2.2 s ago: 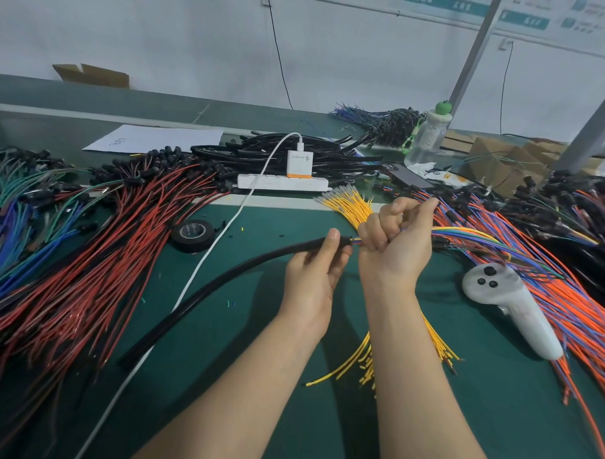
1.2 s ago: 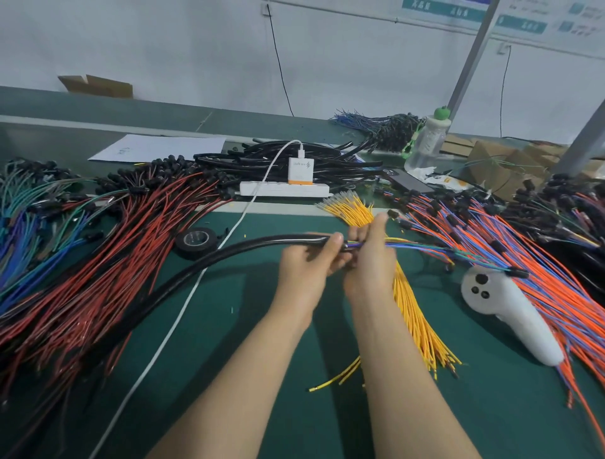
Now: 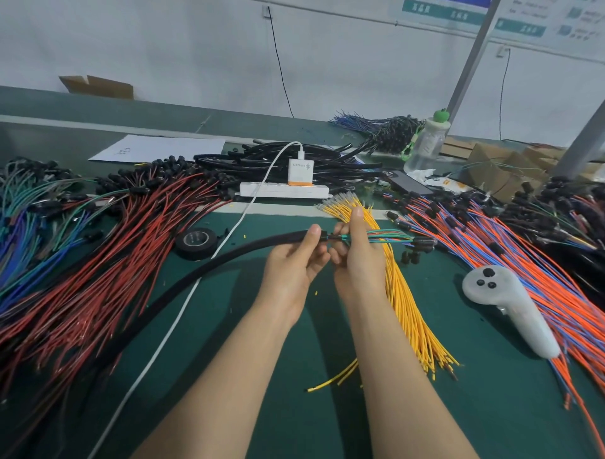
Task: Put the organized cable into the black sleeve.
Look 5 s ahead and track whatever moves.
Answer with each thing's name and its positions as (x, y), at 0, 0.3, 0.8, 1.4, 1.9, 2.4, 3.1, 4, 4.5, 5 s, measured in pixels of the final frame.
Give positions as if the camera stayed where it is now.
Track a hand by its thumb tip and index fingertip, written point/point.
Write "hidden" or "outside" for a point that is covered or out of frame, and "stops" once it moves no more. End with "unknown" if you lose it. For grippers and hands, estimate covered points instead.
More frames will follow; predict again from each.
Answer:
black cable sleeve: (194, 275) (196, 275) (182, 274) (169, 269) (167, 269) (167, 271) (168, 273) (166, 278) stops
multicolored cable bundle with yellow wire: (340, 238) (342, 237) (320, 232) (310, 231) (310, 232) (310, 236) (310, 235) (310, 238) (305, 232) (305, 236)
left hand: (317, 228)/(325, 238) (318, 227)/(331, 242) (299, 225)/(301, 230) (292, 222)/(297, 227) (290, 222)/(295, 228) (291, 225)/(296, 230) (291, 223)/(297, 230) (290, 225)/(295, 231) stops
right hand: (355, 209)/(341, 227) (354, 206)/(337, 227) (328, 223)/(336, 253) (319, 228)/(319, 226) (315, 234)/(315, 231) (310, 235)/(315, 238) (307, 239)/(310, 250) (315, 237)/(306, 256) (311, 235)/(311, 238) (308, 231)/(308, 247)

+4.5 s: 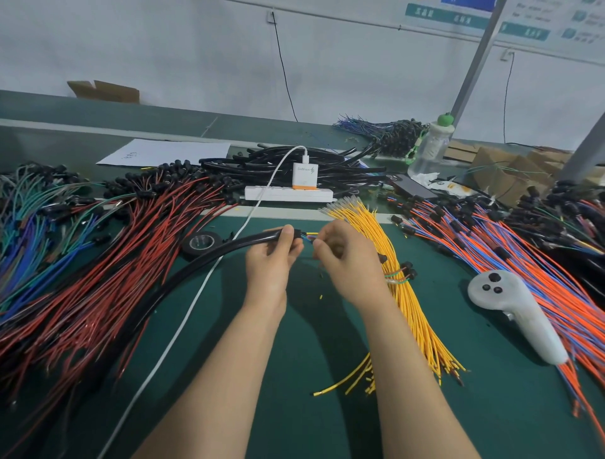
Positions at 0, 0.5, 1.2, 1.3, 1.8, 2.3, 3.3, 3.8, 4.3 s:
black cable sleeve: (173, 282) (172, 282) (172, 282) (172, 282) (177, 271) (184, 257) stops

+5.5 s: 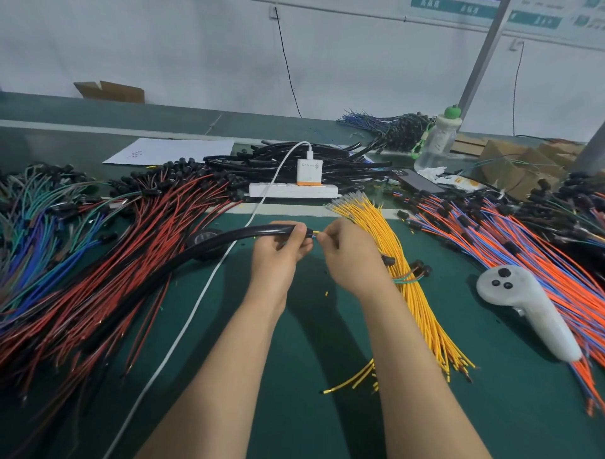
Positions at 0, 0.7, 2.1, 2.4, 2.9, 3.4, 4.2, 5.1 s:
black cable sleeve: (187, 255) (187, 255) (187, 255) (189, 251) (188, 253) (194, 251) (193, 266) (252, 256)
multicolored cable bundle with yellow wire: (317, 235) (319, 235) (320, 234) (320, 233) (322, 233) (325, 234) (349, 235) (384, 252)
left hand: (301, 226)/(306, 229) (302, 225)/(306, 228) (303, 224)/(307, 229) (306, 222)/(310, 225) (303, 223)/(306, 226) (311, 224)/(319, 230) (317, 224)/(324, 232) (337, 232)/(352, 237)
right hand: (319, 229)/(323, 235) (325, 232)/(321, 236) (329, 218)/(329, 249) (323, 225)/(328, 242) (330, 230)/(329, 230) (327, 230)/(323, 229) (406, 213)/(402, 231) (425, 226)/(403, 241)

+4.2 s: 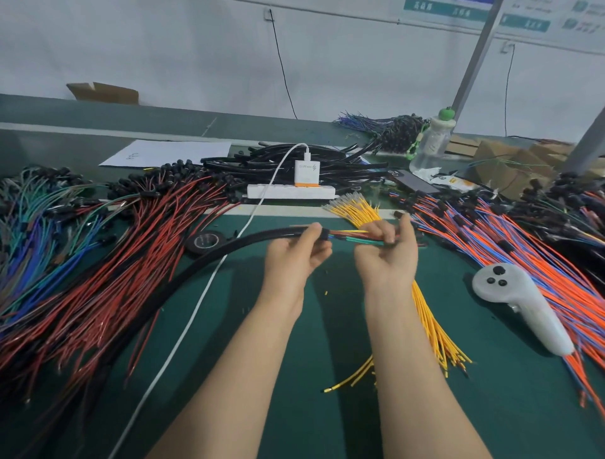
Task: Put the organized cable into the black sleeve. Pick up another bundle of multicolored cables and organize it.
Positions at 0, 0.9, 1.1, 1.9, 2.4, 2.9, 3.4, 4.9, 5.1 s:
black cable sleeve: (194, 268) (253, 257) (244, 246) (237, 237) (237, 247) (548, 32) outside hidden hidden
multicolored cable bundle with yellow wire: (348, 236) (382, 251) (383, 244) (363, 245) (401, 234) outside outside hidden hidden
left hand: (316, 225)/(323, 232) (336, 232)/(351, 237) (319, 222)/(336, 228) (315, 224)/(330, 233) (341, 232)/(340, 230) (566, 15)/(529, 35) outside outside outside
right hand: (403, 213)/(400, 231) (421, 226)/(400, 240) (389, 218)/(353, 218) (372, 227)/(368, 232) (413, 223)/(408, 214) outside/(519, 126) outside (44, 251)/(70, 245) (60, 241)/(76, 233)

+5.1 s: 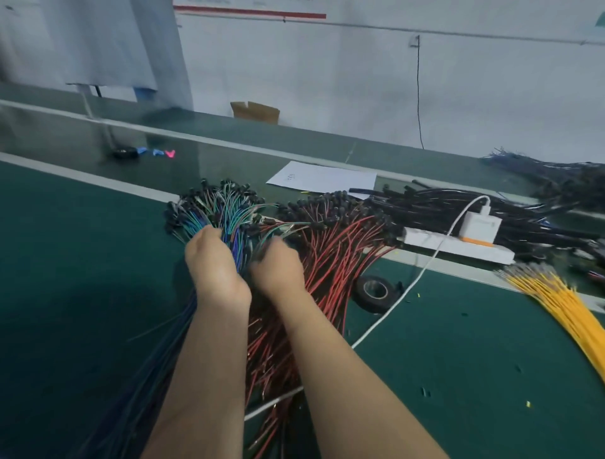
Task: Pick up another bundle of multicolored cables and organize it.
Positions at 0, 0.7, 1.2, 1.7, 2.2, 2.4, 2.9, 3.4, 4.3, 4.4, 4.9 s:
blue, green and brown cable bundle: (246, 265) (374, 235) outside outside outside outside (498, 418) (501, 424) (516, 426) (516, 427) (524, 434)
left hand: (216, 233)/(218, 226) (386, 163)/(403, 191) outside (481, 314)/(438, 338) outside outside (476, 310)/(490, 315) (492, 309)/(496, 313) (507, 344)/(513, 324) (520, 350)/(534, 344) (465, 307)/(477, 315)
right hand: (258, 260)/(266, 253) (436, 155)/(436, 154) outside outside outside outside (481, 315)/(475, 318) (519, 315)/(509, 319) (551, 319)/(552, 324) (543, 320)/(546, 325) outside

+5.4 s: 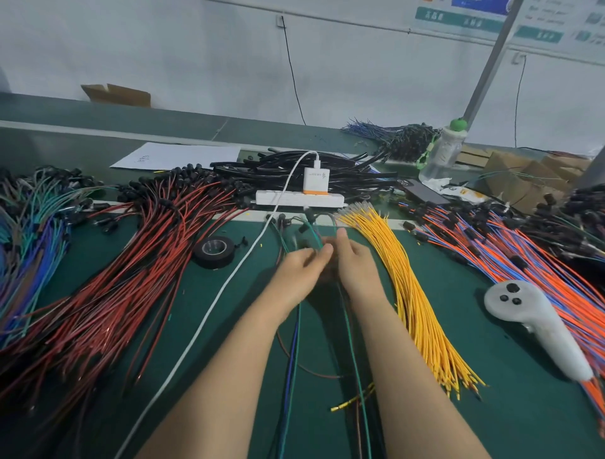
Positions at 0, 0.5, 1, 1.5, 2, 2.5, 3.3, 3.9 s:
blue, green and brown cable bundle: (320, 331) (309, 332) (301, 333) (298, 335) stops
left hand: (329, 243)/(333, 265) (322, 257)/(325, 257) (325, 257)/(330, 256) (319, 251)/(324, 259) (323, 257)/(329, 260) (310, 247)/(324, 253) (324, 262)/(340, 264) (316, 252)/(326, 265)
right hand: (336, 230)/(316, 242) (335, 242)/(336, 240) (335, 237)/(326, 249) (331, 240)/(332, 248) (323, 241)/(325, 257) (360, 240)/(360, 244) (324, 240)/(328, 249) (333, 237)/(335, 249)

